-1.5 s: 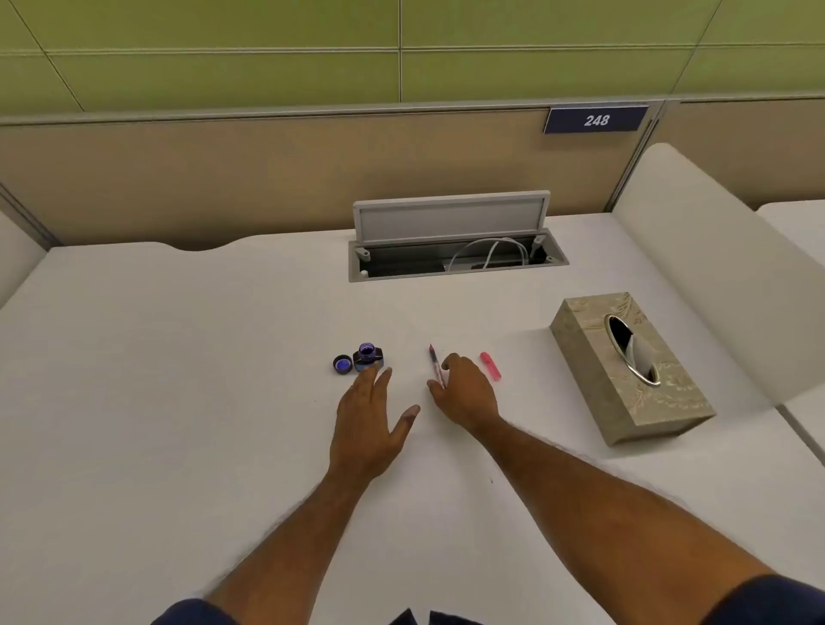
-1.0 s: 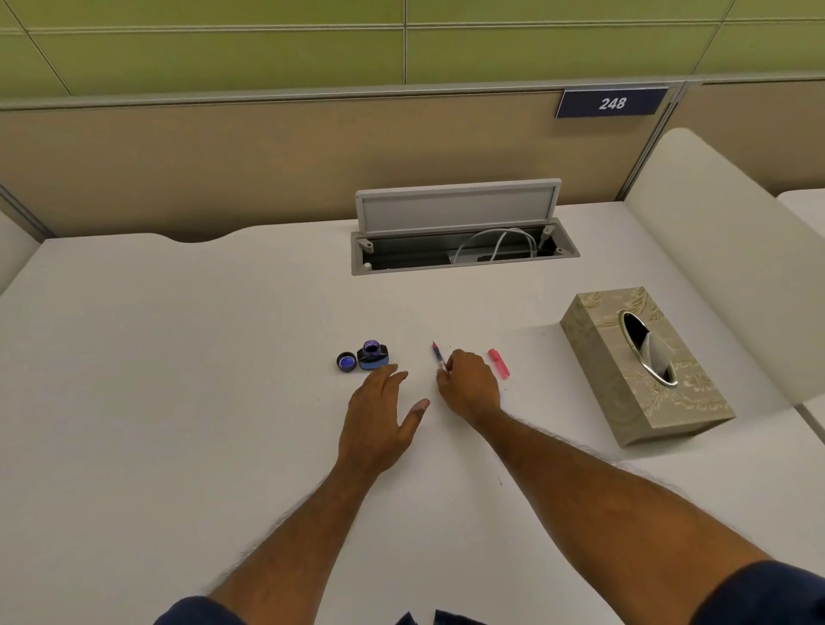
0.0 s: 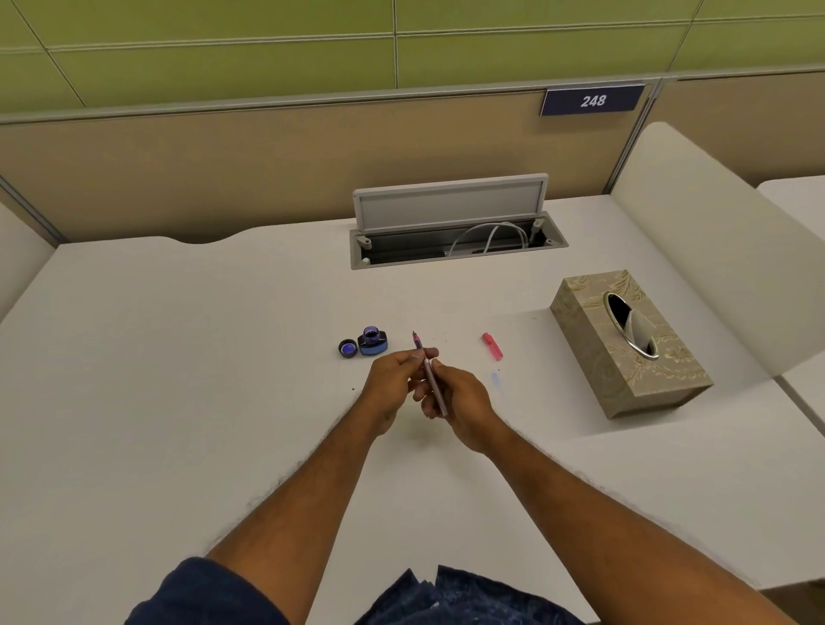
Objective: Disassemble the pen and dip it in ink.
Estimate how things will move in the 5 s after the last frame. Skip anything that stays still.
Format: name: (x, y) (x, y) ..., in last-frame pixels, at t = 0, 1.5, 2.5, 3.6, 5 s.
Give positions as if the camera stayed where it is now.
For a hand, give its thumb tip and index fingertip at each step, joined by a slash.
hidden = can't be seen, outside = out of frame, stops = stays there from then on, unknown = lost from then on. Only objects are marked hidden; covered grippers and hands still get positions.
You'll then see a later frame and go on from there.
pen nib section with red-ended ink converter: (423, 352) (417, 342) (415, 347) (392, 327) (397, 349)
silvery pink pen barrel: (438, 396) (433, 383) (431, 373) (437, 380) (448, 380)
left hand: (419, 354)/(439, 356) (416, 346)/(427, 343) (423, 344)/(419, 352) (386, 310)/(384, 321) (392, 332)/(392, 338)
right hand: (435, 362)/(413, 379) (421, 364)/(426, 360) (425, 365)/(424, 369) (430, 383)/(434, 375) (444, 373)/(457, 369)

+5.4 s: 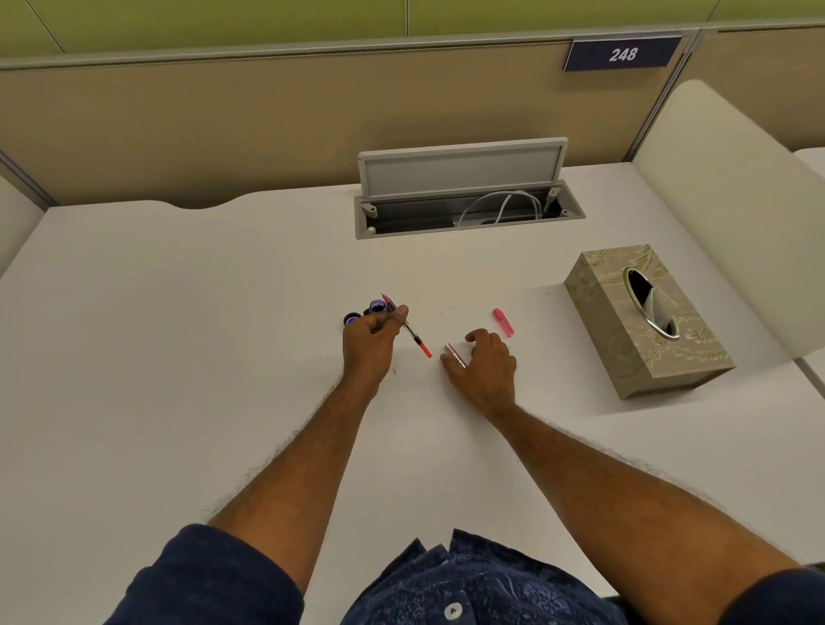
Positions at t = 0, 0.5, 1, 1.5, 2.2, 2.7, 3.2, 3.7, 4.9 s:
pen nib section with red-ended ink converter: (407, 326) (410, 330) (410, 329) (402, 304) (389, 297) (381, 291) stops
left hand: (403, 309)/(402, 315) (405, 314)/(405, 322) (401, 309)/(404, 319) (389, 288)/(398, 304) (353, 279)/(356, 279) (379, 303)/(373, 297) stops
right hand: (448, 353)/(468, 340) (447, 362)/(470, 338) (415, 352)/(430, 326) (417, 316)/(416, 309) (394, 287)/(398, 287) (376, 269)/(387, 277) (368, 265)/(380, 275) (374, 264)/(376, 264) (363, 260)/(383, 265)

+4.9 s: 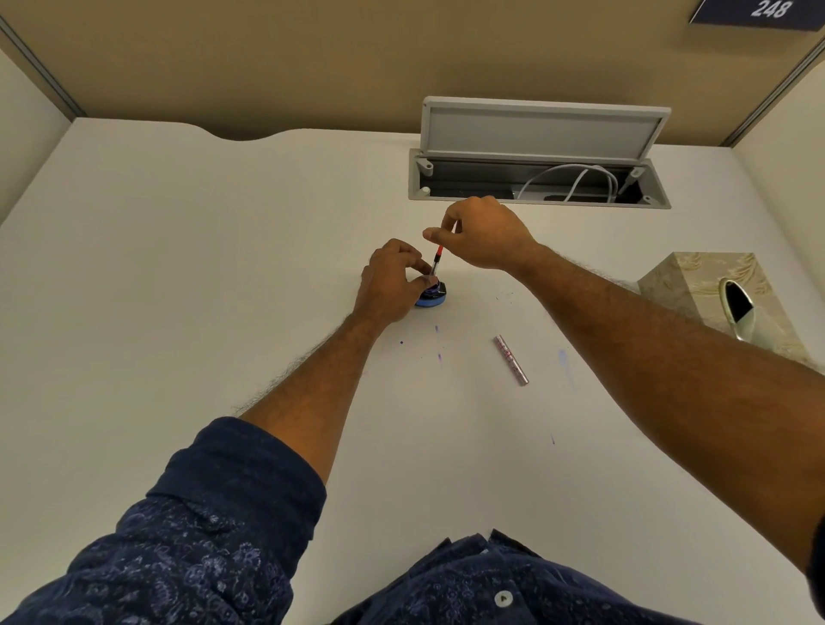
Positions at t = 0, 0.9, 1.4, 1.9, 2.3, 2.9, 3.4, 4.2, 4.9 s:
right hand: (425, 229)/(444, 237) (442, 240)/(442, 237) (428, 238)/(441, 239) (430, 239)/(448, 245) (438, 247)/(440, 242) (440, 245)/(440, 242) (427, 242)/(448, 245) (434, 245)/(444, 243) (433, 247)/(448, 245)

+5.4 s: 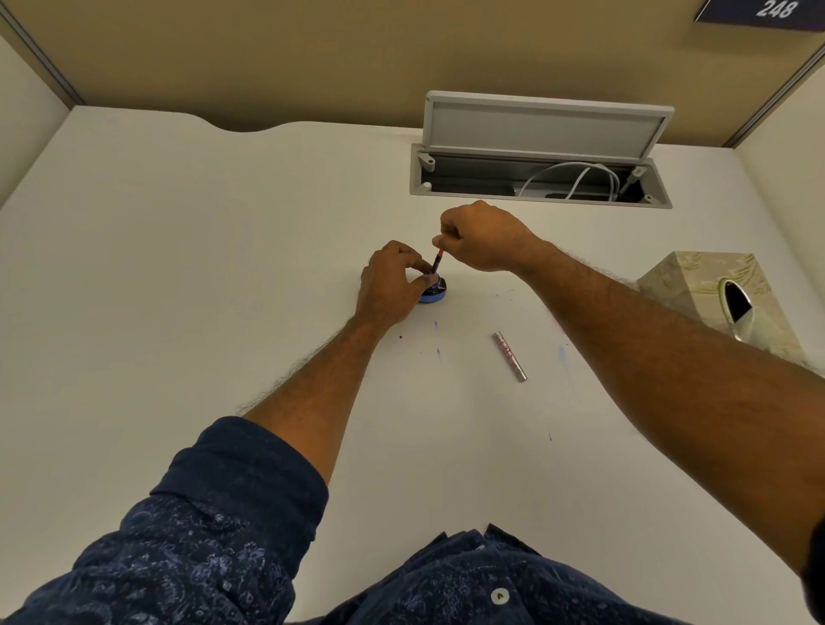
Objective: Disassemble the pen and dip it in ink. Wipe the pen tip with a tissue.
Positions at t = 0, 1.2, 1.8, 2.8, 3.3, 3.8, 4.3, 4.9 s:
pen nib section with red-ended ink converter: (436, 263) (434, 261) (436, 257) (454, 281) (456, 287) (484, 306) (523, 328) (543, 334)
left hand: (433, 276)/(425, 271) (432, 276)/(425, 270) (432, 271)/(424, 262) (423, 299)/(408, 267) (421, 307)/(408, 294) (474, 302)/(479, 308) (518, 312)/(522, 323) (545, 315)/(544, 320)
right hand: (436, 236)/(447, 241) (430, 235)/(453, 247) (433, 261)/(438, 257) (473, 291)/(471, 293) (471, 292)/(465, 300) (490, 318)/(477, 316) (539, 337)/(517, 340) (692, 331)/(688, 332)

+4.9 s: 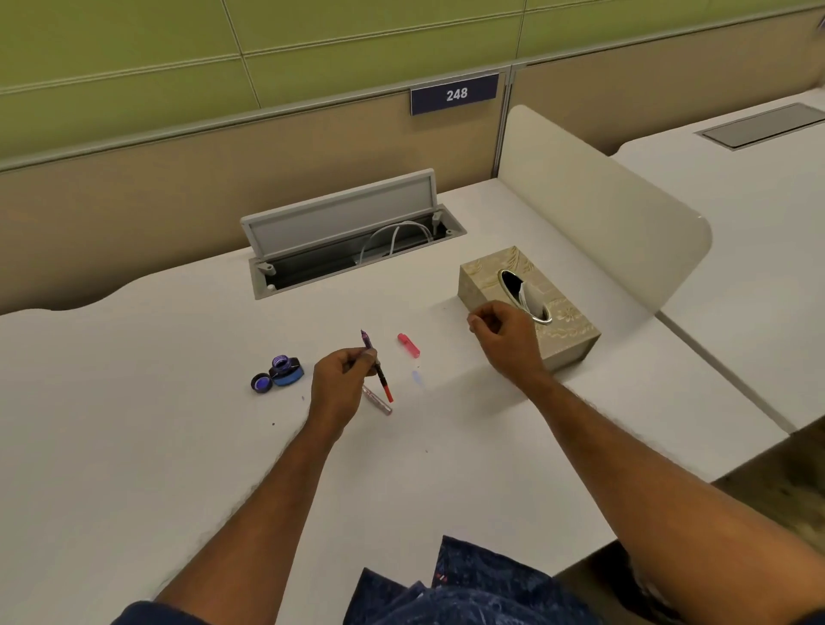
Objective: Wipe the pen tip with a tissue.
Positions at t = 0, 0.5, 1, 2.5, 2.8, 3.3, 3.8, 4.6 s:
pen nib section with red-ended ink converter: (378, 367) (394, 374) (391, 369) (361, 389) (357, 392) (354, 391) (359, 398) (363, 401)
white tissue: (530, 298) (525, 289) (524, 286) (349, 348) (355, 348) (347, 349) stops
left hand: (370, 352)/(375, 356) (387, 358)/(391, 361) (383, 351)/(386, 354) (357, 369)/(359, 364) (354, 370)/(356, 367) (350, 369)/(351, 364) (361, 374)/(357, 370) (365, 375)/(360, 375)
right hand: (475, 317)/(474, 320) (503, 294)/(538, 277) (533, 274)/(535, 279) (374, 336)/(363, 337) (387, 337)/(362, 339) (372, 349)/(348, 344) (359, 351)/(350, 340) (355, 345)/(350, 335)

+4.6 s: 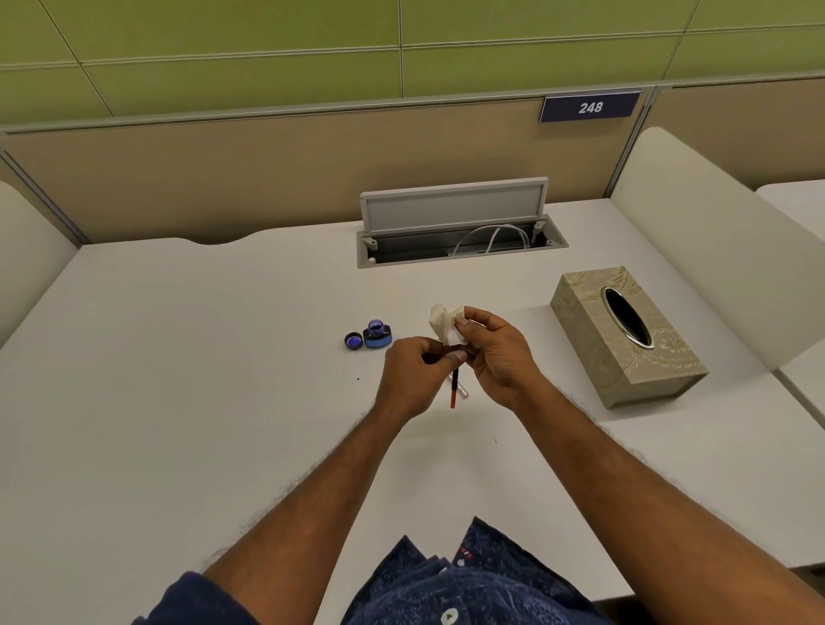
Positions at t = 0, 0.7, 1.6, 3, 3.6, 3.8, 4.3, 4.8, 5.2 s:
pen nib section with red-ended ink converter: (455, 374) (453, 371) (452, 364) (451, 362) (450, 361) (449, 349) stops
white tissue: (446, 323) (455, 316) (468, 332) (471, 329) (471, 327) (465, 328) (475, 318) (463, 327) (463, 329)
right hand: (459, 321)/(456, 310) (469, 319)/(464, 310) (472, 319)/(466, 310) (476, 326)/(477, 315) (474, 323)/(474, 313) (469, 325)/(469, 315) (479, 319)/(483, 309) (470, 332)/(469, 321) (469, 327)/(467, 319)

